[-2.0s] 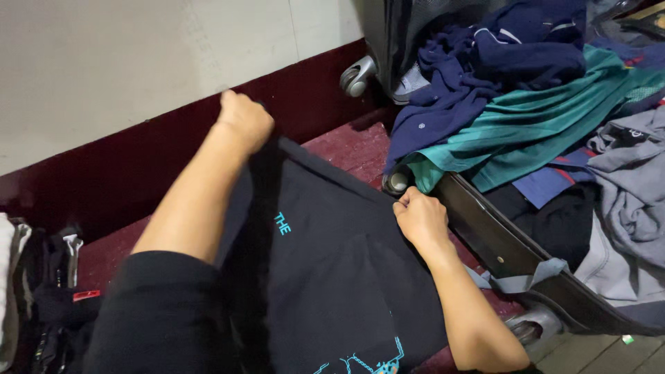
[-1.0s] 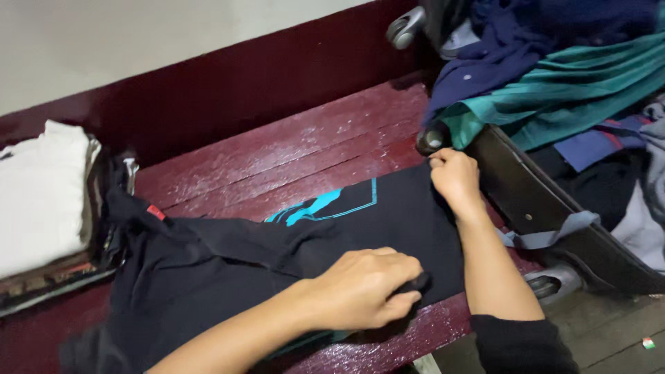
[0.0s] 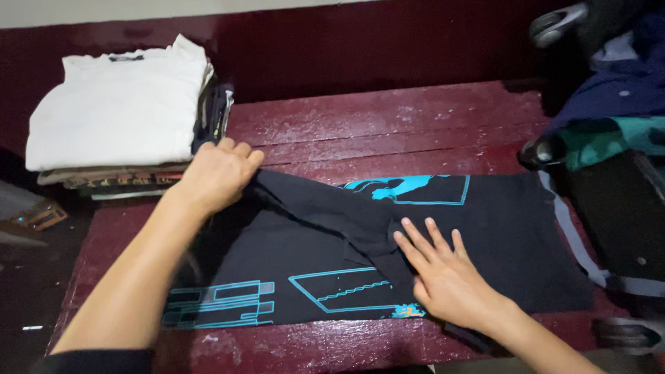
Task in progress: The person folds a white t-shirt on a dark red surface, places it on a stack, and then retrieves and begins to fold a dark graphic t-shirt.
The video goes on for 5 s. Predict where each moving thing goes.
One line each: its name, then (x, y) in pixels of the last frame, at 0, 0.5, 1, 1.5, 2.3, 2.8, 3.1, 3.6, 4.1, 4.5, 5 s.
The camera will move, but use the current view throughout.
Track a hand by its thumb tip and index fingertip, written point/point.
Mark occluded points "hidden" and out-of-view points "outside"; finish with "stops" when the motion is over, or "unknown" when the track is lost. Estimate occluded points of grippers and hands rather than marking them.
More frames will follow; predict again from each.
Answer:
dark t-shirt with turquoise and orange graphics: (348, 244) (350, 245) (353, 249) (362, 251) (353, 251) (351, 253) (341, 252) (338, 256) (336, 258) (342, 256) (343, 248)
left hand: (238, 176)/(249, 165) (161, 212)/(164, 198) (178, 211)/(154, 220) (154, 208)/(153, 216) (137, 229)/(123, 214) (218, 236)/(204, 203) (296, 240)/(290, 213) (421, 302)/(434, 259) (377, 230)/(369, 190) (364, 246)/(352, 196) (180, 262)/(147, 236)
right hand: (412, 288)/(399, 235) (422, 277)/(406, 249) (424, 252)/(425, 241) (423, 254)/(414, 213) (423, 249)/(415, 209) (420, 225)/(418, 189) (430, 264)/(428, 236) (486, 326)/(487, 290) (508, 243)/(506, 240) (502, 236)/(534, 204) (420, 280)/(410, 239)

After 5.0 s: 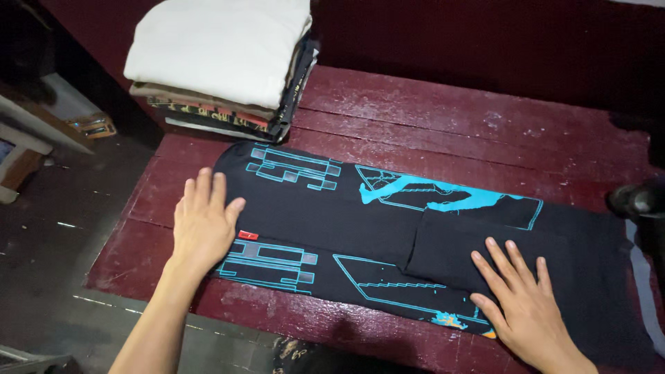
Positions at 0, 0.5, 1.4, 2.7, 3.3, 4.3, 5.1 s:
dark t-shirt with turquoise and orange graphics: (405, 241) (408, 242) (404, 242) (456, 263) (458, 261) (470, 269) (473, 271)
left hand: (245, 205)/(223, 171) (232, 228)/(242, 210) (231, 203)/(212, 190) (352, 232)/(350, 192) (351, 232)/(350, 192) (322, 213)/(314, 186) (352, 197)/(342, 164)
right hand: (474, 299)/(477, 255) (508, 288)/(487, 253) (364, 286)/(347, 250) (405, 205)/(403, 194) (424, 165)/(426, 160) (380, 269)/(392, 219) (395, 277)/(430, 233)

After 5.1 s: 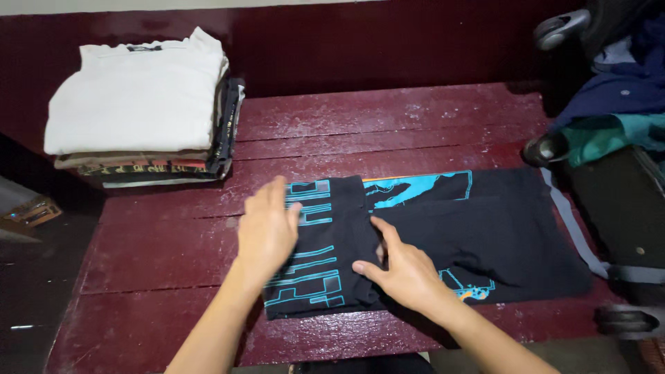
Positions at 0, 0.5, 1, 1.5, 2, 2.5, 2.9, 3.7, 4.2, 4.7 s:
dark t-shirt with turquoise and orange graphics: (421, 241) (427, 241) (428, 242) (421, 244) (402, 217) (374, 214) (378, 248) (330, 206) (336, 193) (331, 193)
left hand: (299, 208)/(281, 180) (326, 190)/(324, 182) (353, 211)/(345, 181) (293, 243)/(270, 209) (277, 156)/(276, 123) (401, 343)/(426, 301) (427, 338)/(432, 315) (274, 205)/(273, 194) (268, 169)/(241, 142) (334, 175)/(319, 146)
right hand: (357, 269)/(377, 220) (363, 266)/(376, 211) (381, 254)/(393, 210) (378, 287)/(375, 236) (392, 300)/(378, 259) (478, 227)/(460, 211) (421, 224)/(401, 218) (379, 156)/(370, 170) (380, 176)/(382, 186) (395, 180)/(375, 181)

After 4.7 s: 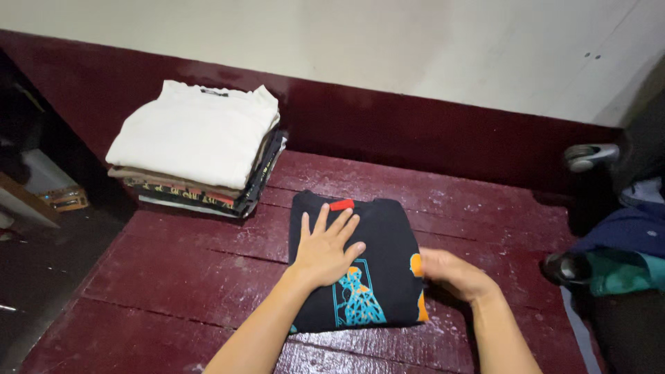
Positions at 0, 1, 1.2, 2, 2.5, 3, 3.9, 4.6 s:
dark t-shirt with turquoise and orange graphics: (355, 263) (345, 259) (355, 263) (355, 262) (350, 263) (350, 266) (375, 231) (374, 237)
left hand: (362, 247)/(355, 215) (336, 229)/(323, 197) (341, 244)/(342, 218) (391, 197)/(391, 190) (324, 226)/(318, 192) (320, 241)/(313, 212) (311, 246)/(311, 244) (352, 284)/(360, 249)
right hand: (421, 268)/(401, 263) (366, 260)/(379, 228) (345, 274)/(356, 245) (334, 287)/(334, 253) (344, 274)/(355, 243) (392, 246)/(412, 215) (343, 270)/(350, 233) (444, 231)/(455, 244)

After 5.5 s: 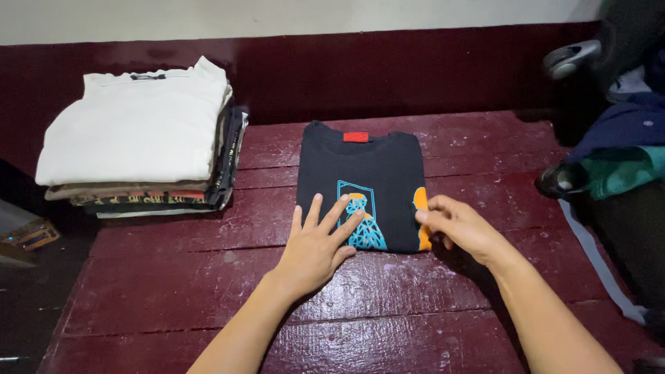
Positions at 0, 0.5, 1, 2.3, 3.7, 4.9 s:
dark t-shirt with turquoise and orange graphics: (363, 191) (370, 192) (373, 198) (362, 221) (361, 226) (363, 230)
left hand: (355, 252)/(362, 213) (354, 252)/(357, 212) (340, 251)/(350, 219) (371, 269)/(367, 228) (349, 244)/(335, 208) (344, 298)/(365, 249)
right hand: (424, 212)/(425, 217) (427, 222)/(425, 225) (434, 220)/(435, 222) (384, 250)/(382, 210) (384, 250)/(383, 211) (380, 265)/(376, 224)

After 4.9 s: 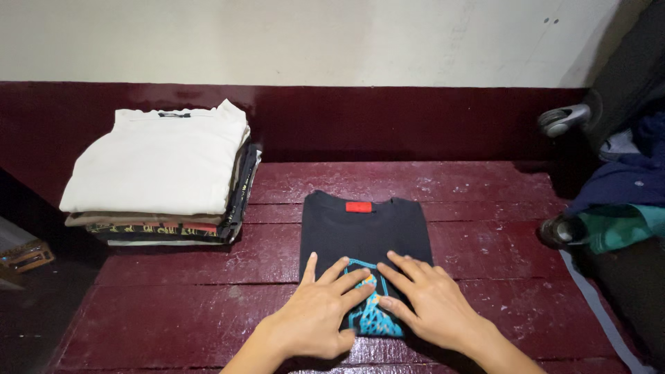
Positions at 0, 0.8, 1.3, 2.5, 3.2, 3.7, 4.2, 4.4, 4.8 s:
left hand: (346, 336)/(368, 285) (356, 285)/(336, 247) (369, 300)/(355, 258) (381, 316)/(369, 269) (386, 313)/(371, 263) (355, 277)/(336, 237) (352, 283)/(336, 247) (360, 295)/(344, 251) (347, 275)/(331, 237)
right hand: (383, 302)/(379, 260) (383, 290)/(384, 252) (384, 289)/(384, 251) (383, 292)/(387, 249) (376, 303)/(375, 259) (387, 277)/(396, 236) (383, 287)/(387, 246) (384, 285)/(389, 244) (398, 262)/(405, 227)

